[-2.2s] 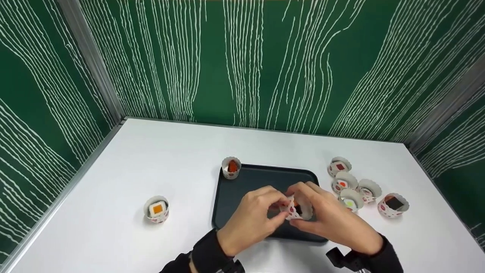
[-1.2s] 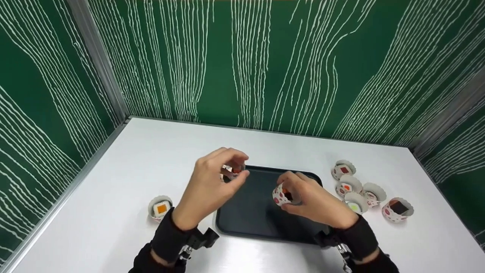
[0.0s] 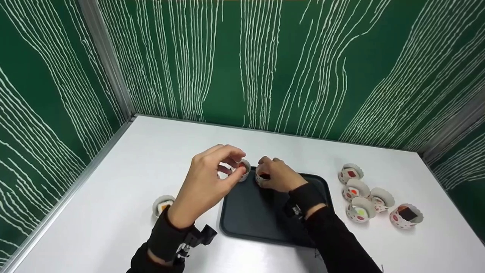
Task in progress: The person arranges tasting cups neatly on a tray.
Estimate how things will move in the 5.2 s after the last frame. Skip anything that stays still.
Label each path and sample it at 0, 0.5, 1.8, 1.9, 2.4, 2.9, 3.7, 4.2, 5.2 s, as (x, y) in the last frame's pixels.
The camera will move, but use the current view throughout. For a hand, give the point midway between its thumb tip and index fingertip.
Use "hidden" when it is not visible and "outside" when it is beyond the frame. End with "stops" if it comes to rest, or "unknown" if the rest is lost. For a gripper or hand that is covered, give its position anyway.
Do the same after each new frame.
left hand: (255, 163) (256, 163) (268, 176) (271, 178) (278, 190) (249, 192) (190, 198) (181, 204) (179, 206)
right hand: (269, 175) (267, 176) (273, 169) (274, 168) (289, 175) (295, 185) (300, 190) stops

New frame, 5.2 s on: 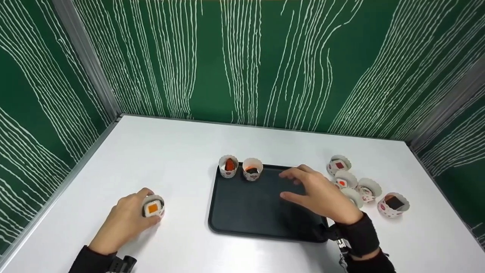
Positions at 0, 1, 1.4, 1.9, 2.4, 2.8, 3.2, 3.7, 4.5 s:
patterned paper cup with orange-centered sushi: (153, 208) (163, 198) (179, 189) (207, 181) (233, 175) (254, 178) (271, 180) (272, 180) (278, 180)
left hand: (166, 205) (176, 197) (192, 188) (221, 179) (248, 174) (269, 177) (283, 179) (278, 177) (275, 177)

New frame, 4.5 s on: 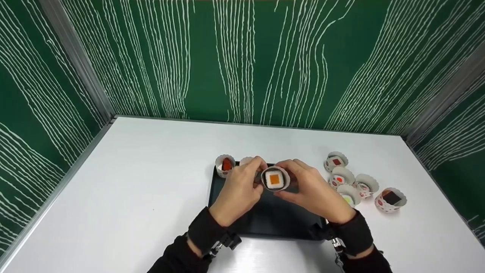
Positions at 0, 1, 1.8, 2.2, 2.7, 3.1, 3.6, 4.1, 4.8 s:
left hand: (273, 176) (282, 184) (267, 169) (260, 165) (262, 167) (263, 167) stops
right hand: (284, 180) (284, 183) (287, 178) (282, 172) (280, 171) (279, 171) (278, 171) (279, 168) (287, 161)

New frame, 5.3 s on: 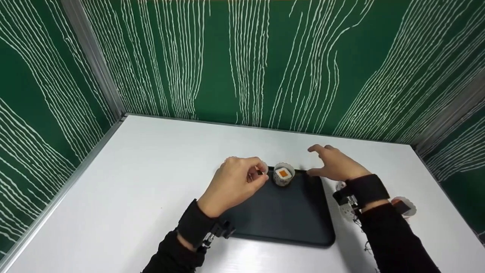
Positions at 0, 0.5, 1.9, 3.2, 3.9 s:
patterned paper cup with dark-red-centered sushi: hidden hidden (342, 166) (327, 158) (309, 175)
left hand: (276, 174) (276, 175) (277, 176) (281, 171) (293, 180)
right hand: (317, 160) (341, 160) (347, 163) (330, 153) (313, 169)

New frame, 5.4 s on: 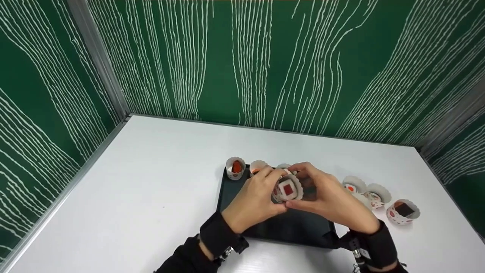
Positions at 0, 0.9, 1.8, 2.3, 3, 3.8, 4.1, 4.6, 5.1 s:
patterned paper cup with dark-red-centered sushi: (288, 190) (288, 191) (317, 176) stops
left hand: (297, 189) (305, 189) (329, 176) (329, 175) (332, 179) (335, 177) (344, 173) (333, 171) (302, 195)
right hand: (295, 186) (309, 194) (368, 187) (377, 188) (373, 186) (372, 185) (372, 185) (370, 184) (365, 185)

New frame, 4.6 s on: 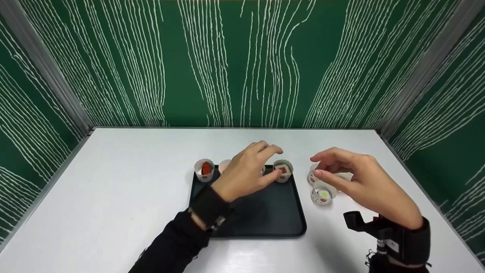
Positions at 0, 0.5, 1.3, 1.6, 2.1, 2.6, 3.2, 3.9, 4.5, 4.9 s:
patterned paper cup with dark seaweed-wrapped food: (358, 194) (358, 194) (358, 194) (358, 194) (358, 194) (360, 191) (363, 192) (371, 185) (343, 180) (306, 175)
left hand: (292, 161) (262, 188) (250, 196) (250, 197) (251, 198) (250, 197) (250, 197) (249, 193) (249, 189) (250, 189)
right hand: (323, 168) (318, 170) (326, 171) (353, 171) (375, 185) (371, 189) (372, 190) (378, 184) (356, 177) (324, 171)

